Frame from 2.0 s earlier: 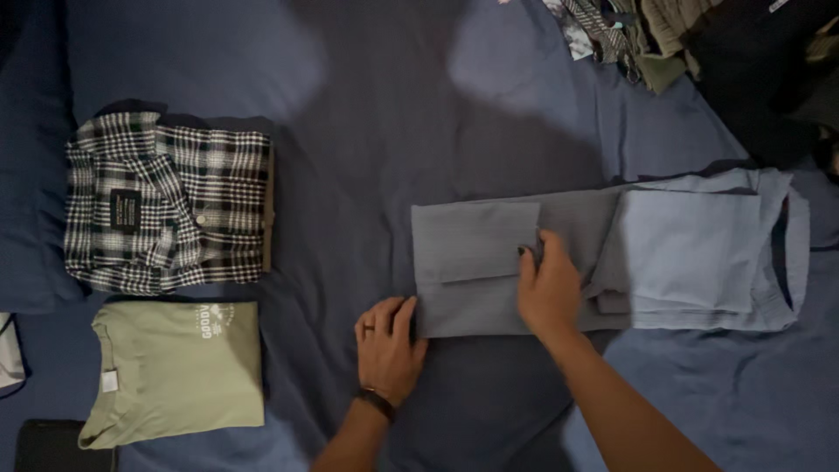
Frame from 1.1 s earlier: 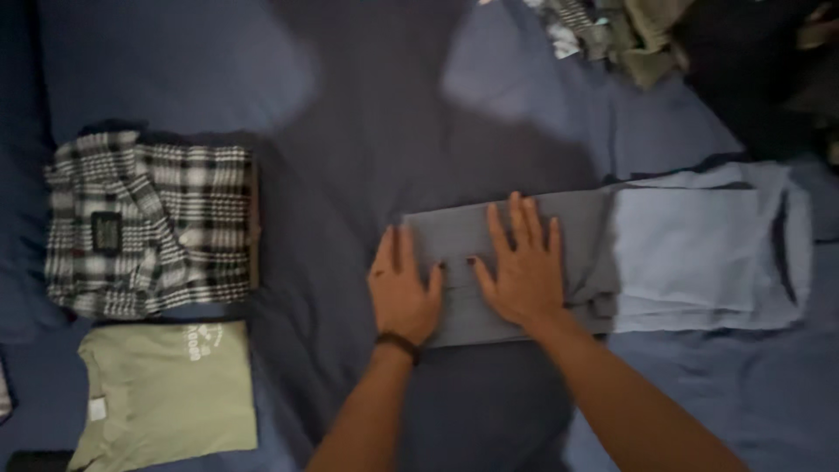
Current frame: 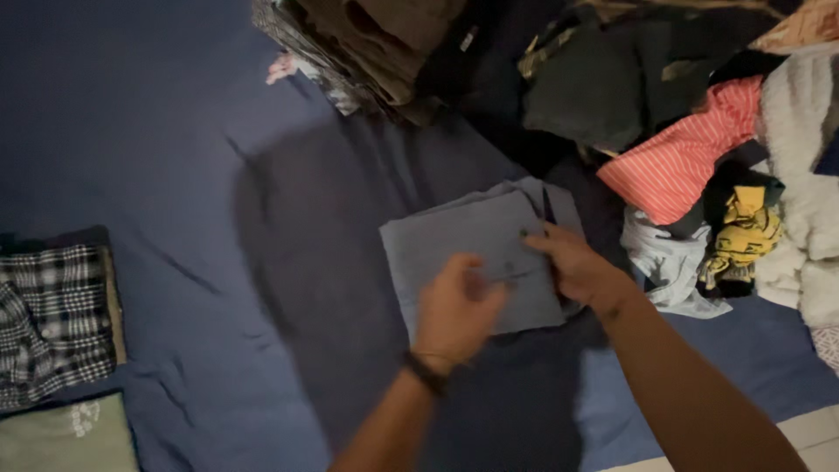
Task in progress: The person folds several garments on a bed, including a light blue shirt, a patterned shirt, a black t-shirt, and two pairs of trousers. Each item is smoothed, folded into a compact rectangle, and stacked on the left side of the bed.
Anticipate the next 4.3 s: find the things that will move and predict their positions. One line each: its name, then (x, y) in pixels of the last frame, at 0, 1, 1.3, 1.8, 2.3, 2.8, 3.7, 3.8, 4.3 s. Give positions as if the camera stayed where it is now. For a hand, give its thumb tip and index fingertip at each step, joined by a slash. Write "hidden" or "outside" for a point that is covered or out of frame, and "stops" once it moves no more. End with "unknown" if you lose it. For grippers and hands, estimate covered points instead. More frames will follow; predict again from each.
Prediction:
light blue collared shirt: (480, 262) (495, 257) (494, 264) (495, 270) (499, 257) (510, 251) (309, 184) (331, 239) (372, 273)
left hand: (504, 286)/(480, 262) (430, 210)/(415, 195) (515, 204)/(516, 177) (526, 192)/(524, 188) (481, 255)/(465, 215) (448, 266)/(413, 257) (324, 260)/(320, 238) (395, 308)/(384, 286) (331, 338)/(320, 336)
right hand: (529, 226)/(513, 223) (570, 224)/(579, 205) (574, 279)/(585, 277) (569, 290)/(579, 284) (494, 252)/(493, 201) (501, 246)/(507, 195) (407, 226)/(407, 205) (461, 224)/(442, 228) (436, 247)/(438, 236)

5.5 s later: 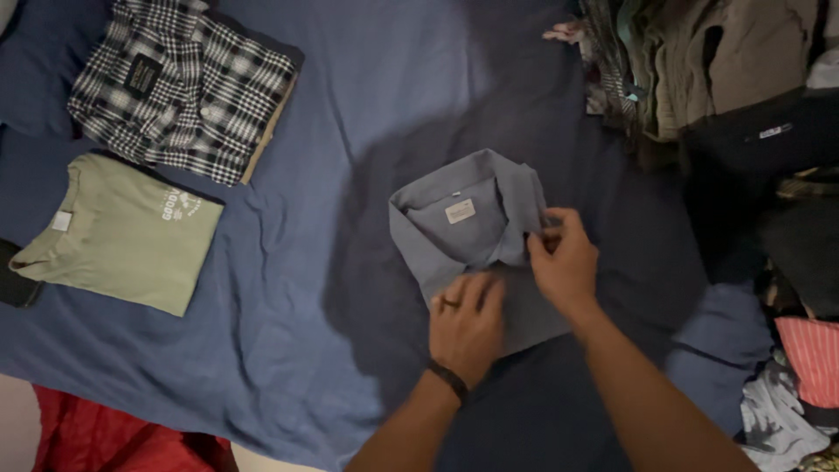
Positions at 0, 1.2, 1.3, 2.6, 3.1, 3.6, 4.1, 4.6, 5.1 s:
light blue collared shirt: (482, 249) (489, 256) (490, 256) (511, 256) (497, 293) (216, 210) (153, 140) (118, 102) (118, 102)
left hand: (497, 305)/(498, 278) (509, 243)/(495, 237) (505, 242)/(492, 236) (437, 329)/(466, 331) (468, 258)/(499, 246) (94, 156)/(116, 120) (76, 138)/(92, 116) (74, 117)/(34, 67) (160, 131)/(145, 74)
right hand: (531, 232)/(547, 215) (528, 196)/(498, 190) (527, 187)/(500, 179) (538, 326)/(545, 316) (546, 346)/(549, 320) (332, 248)/(355, 224) (216, 160)/(256, 121) (202, 164)/(196, 107) (161, 147)/(160, 80)

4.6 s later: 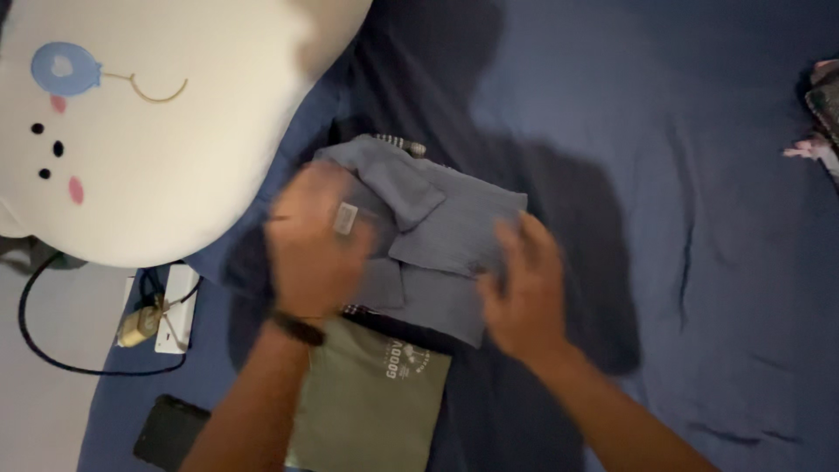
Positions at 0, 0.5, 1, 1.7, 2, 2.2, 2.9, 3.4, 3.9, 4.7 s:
black and orange patterned t-shirt: outside outside outside outside outside outside outside outside outside (669, 402)
left hand: (362, 221)/(343, 172) (416, 230)/(409, 173) (488, 229)/(493, 162) (751, 376)/(753, 332) (755, 370)/(747, 329) (760, 370)/(751, 331) (764, 367)/(750, 336) outside (705, 355)/(700, 336) outside
right hand: (483, 271)/(500, 218) (428, 249)/(447, 185) (653, 312)/(694, 259) outside outside outside outside outside outside outside

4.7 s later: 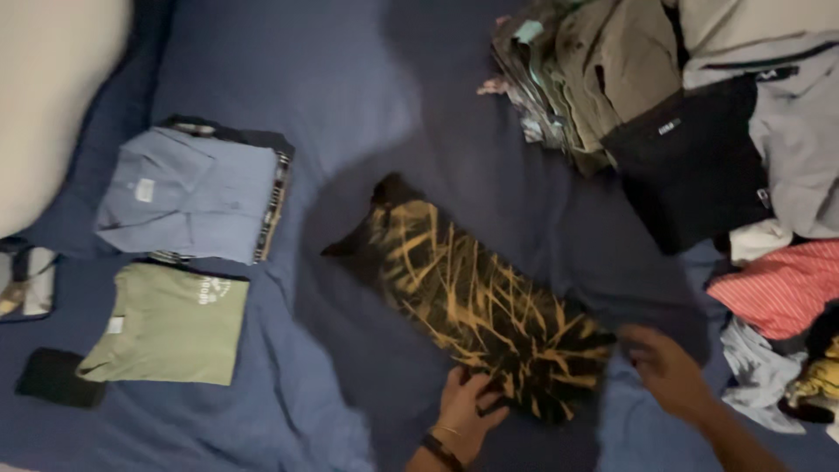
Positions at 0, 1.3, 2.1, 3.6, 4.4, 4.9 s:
black and orange patterned t-shirt: (478, 308) (503, 294) (501, 307) (503, 272) (514, 289) (514, 289)
left hand: (485, 373)/(471, 368) (433, 270)/(422, 244) (402, 247)/(372, 223) (377, 240)/(363, 246) (490, 275)/(482, 243) (490, 272)/(477, 265)
right hand: (641, 366)/(628, 331) (575, 330)/(602, 302) (617, 350)/(635, 349) (625, 321)/(643, 316) (577, 314)/(602, 280) (634, 312)/(661, 293)

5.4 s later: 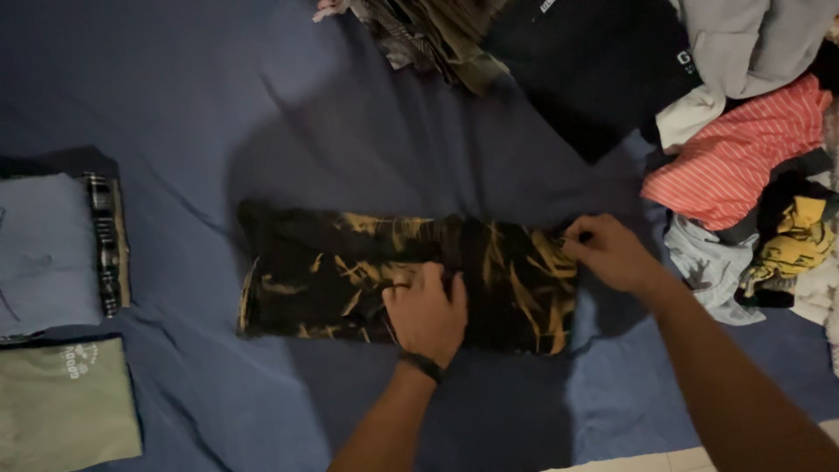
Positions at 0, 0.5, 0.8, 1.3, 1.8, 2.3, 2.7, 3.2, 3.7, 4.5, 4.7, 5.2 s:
black and orange patterned t-shirt: (410, 279) (419, 275) (417, 275) (421, 272) (418, 282) (418, 282) (387, 285) (372, 312) (199, 330) (264, 301) (253, 299) (253, 296)
left hand: (458, 275)/(439, 275) (468, 297)/(442, 280) (460, 297)/(434, 269) (456, 301)/(435, 265) (501, 288)/(485, 238) (391, 265)/(351, 220) (349, 293)/(328, 251) (445, 335)/(438, 280) (224, 284)/(237, 267) (229, 272)/(244, 265) (212, 269)/(248, 264) (215, 269)/(241, 255)
right hand: (566, 246)/(570, 240) (576, 243)/(575, 243) (555, 304)/(565, 298) (550, 348)/(548, 338) (512, 290)/(524, 243) (483, 299)/(493, 247) (546, 297)/(583, 275) (562, 316)/(578, 297) (272, 332)/(283, 307) (364, 218)/(374, 217) (361, 246)/(373, 224) (218, 231)/(228, 199)

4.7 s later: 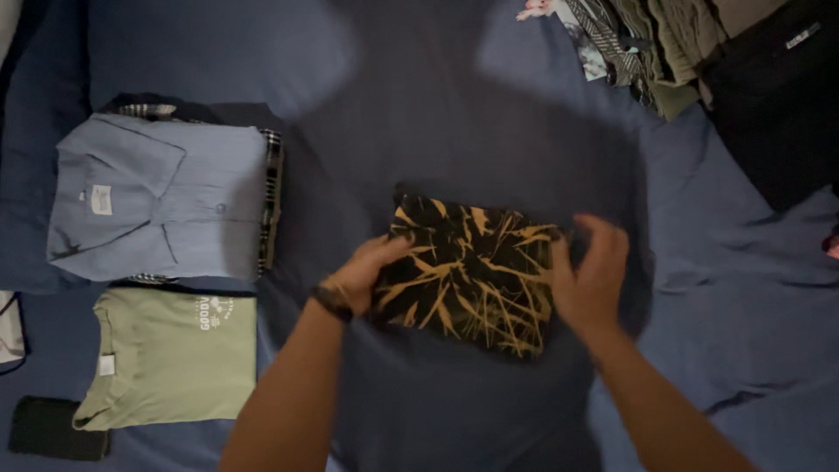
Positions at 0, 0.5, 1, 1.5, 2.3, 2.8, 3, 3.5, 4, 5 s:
black and orange patterned t-shirt: (468, 273) (468, 270) (468, 270) (457, 269) (482, 267) (470, 251) (493, 216) (507, 266) (507, 266) (517, 280)
left hand: (411, 238)/(426, 240) (411, 239)/(423, 230) (382, 293)/(381, 280) (381, 299)/(375, 291) (425, 238)/(403, 191) (416, 218)/(415, 190) (398, 225)/(406, 188) (396, 315)/(390, 299) (427, 302)/(389, 284) (450, 283)/(431, 272)
right hand: (560, 242)/(577, 223) (437, 202)/(435, 174) (435, 227)/(442, 219) (447, 217)/(455, 215) (521, 262)/(558, 212) (549, 253)/(546, 230) (597, 239)/(597, 209) (625, 323)/(613, 303) (560, 294)/(559, 252) (563, 287)/(563, 267)

